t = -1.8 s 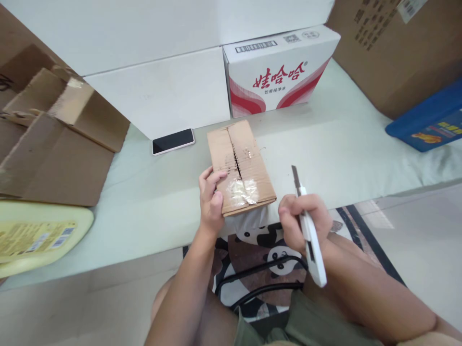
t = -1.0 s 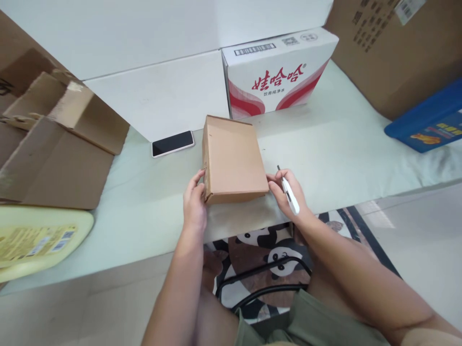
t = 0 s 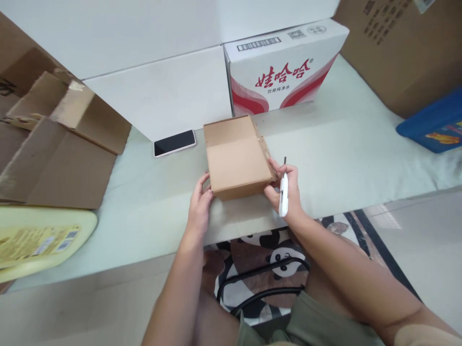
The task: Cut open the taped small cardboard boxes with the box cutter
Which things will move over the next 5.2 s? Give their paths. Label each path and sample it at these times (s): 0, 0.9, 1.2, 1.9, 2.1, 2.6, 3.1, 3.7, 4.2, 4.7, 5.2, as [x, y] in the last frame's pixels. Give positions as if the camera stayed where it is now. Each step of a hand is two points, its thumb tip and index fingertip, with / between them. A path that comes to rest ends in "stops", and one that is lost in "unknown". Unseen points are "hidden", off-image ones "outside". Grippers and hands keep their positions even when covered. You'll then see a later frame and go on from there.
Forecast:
small brown cardboard box: [237, 157] [234, 155] [234, 154] [238, 158] [237, 160] [232, 160] [229, 160] [225, 164] stops
white box cutter: [284, 192] [276, 196] [276, 195] [285, 199] [289, 201] [284, 203] [284, 205] [277, 205] stops
left hand: [211, 188]/[209, 177] [210, 189]/[209, 192] [209, 189]/[209, 195] [209, 193]/[208, 192] [203, 188]/[203, 186] [197, 182]/[195, 172] [197, 183]/[195, 174] [196, 185]/[194, 178] stops
right hand: [264, 188]/[277, 176] [259, 190]/[268, 180] [259, 190]/[269, 180] [269, 188]/[278, 182] [272, 190]/[282, 183] [265, 193]/[274, 185] [263, 195]/[272, 188] [261, 197]/[262, 187] [259, 197]/[259, 186] stops

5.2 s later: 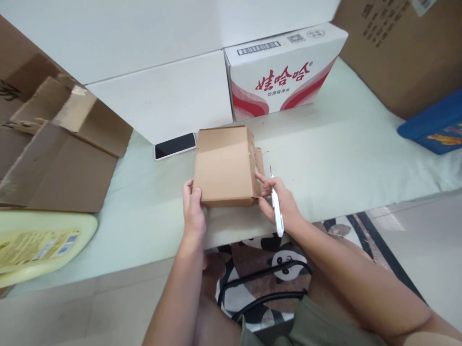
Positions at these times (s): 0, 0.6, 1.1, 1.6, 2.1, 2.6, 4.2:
white box cutter: [277, 208] [277, 209] [276, 209] [274, 211] [274, 211] [273, 211] [285, 196]
right hand: [260, 200]/[258, 189] [260, 201]/[261, 192] [260, 201]/[262, 193] [259, 202]/[261, 194] [259, 202]/[262, 195] [258, 202]/[262, 195] [259, 186]/[281, 183]

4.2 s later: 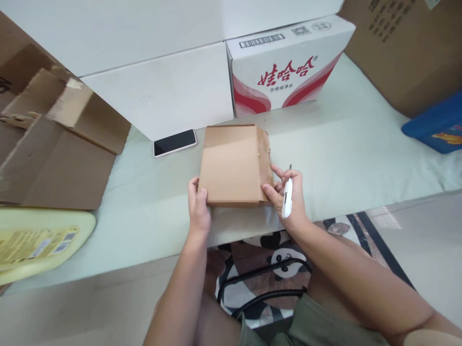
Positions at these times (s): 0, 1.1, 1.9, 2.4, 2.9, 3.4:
small brown cardboard box: [234, 166] [237, 167] [236, 167] [225, 165] [209, 153] [211, 154]
white box cutter: [287, 195] [315, 185] [305, 183] [297, 183] [278, 201] [274, 206]
left hand: [204, 187]/[201, 181] [205, 188]/[202, 181] [182, 189]/[185, 180] [180, 183]/[181, 179] [210, 195]/[184, 171] [190, 180]/[179, 172]
right hand: [261, 185]/[283, 181] [295, 167]/[304, 170] [284, 170]/[294, 170] [277, 171]/[285, 171] [252, 197]/[258, 187] [248, 203]/[253, 192]

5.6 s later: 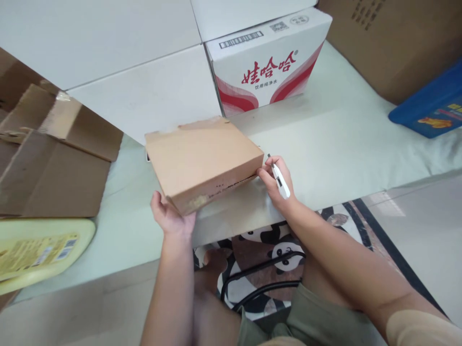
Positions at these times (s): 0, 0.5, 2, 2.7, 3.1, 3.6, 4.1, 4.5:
small brown cardboard box: [204, 163] [211, 160] [210, 168] [178, 156] [185, 150] [189, 150] [191, 151] [200, 151]
white box cutter: [279, 179] [274, 181] [276, 182] [261, 226] [250, 225] [250, 219] [250, 214] [247, 214]
right hand: [257, 170]/[268, 166] [252, 178]/[267, 166] [254, 170]/[261, 171] [239, 212]/[242, 209] [227, 223]/[223, 209] [223, 209]/[222, 200] [221, 204]/[222, 198] [220, 204]/[222, 196]

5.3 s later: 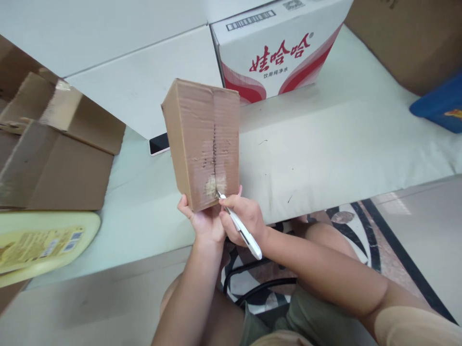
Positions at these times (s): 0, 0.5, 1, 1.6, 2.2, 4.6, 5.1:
small brown cardboard box: [203, 144] [202, 145] [204, 141] [215, 132] [220, 146] [226, 163] [233, 159]
white box cutter: [242, 230] [238, 235] [242, 237] [261, 242] [278, 194] [283, 182] [287, 169]
left hand: [182, 190]/[203, 175] [180, 190]/[201, 179] [183, 188]/[205, 176] [195, 181]/[216, 168] [188, 178]/[205, 166] unknown
right hand: [222, 213]/[215, 205] [221, 220]/[213, 213] [226, 220]/[221, 215] [241, 227]/[237, 223] [277, 181]/[265, 175] [270, 173]/[269, 159] [265, 176]/[279, 155]

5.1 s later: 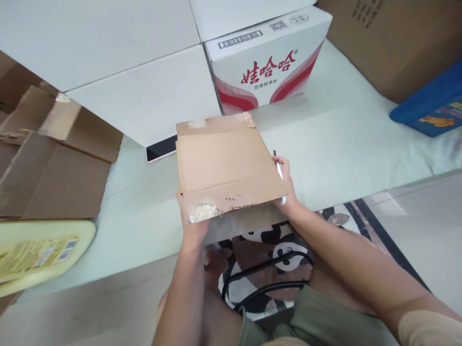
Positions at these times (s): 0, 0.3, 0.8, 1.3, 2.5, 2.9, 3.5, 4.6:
white box cutter: [279, 173] [281, 171] [283, 194] [286, 190] [282, 191] [280, 190] [278, 189] [276, 189]
right hand: [259, 181]/[271, 161] [260, 178]/[274, 161] [255, 181]/[270, 161] [255, 184]/[266, 163] [251, 190]/[263, 167] stops

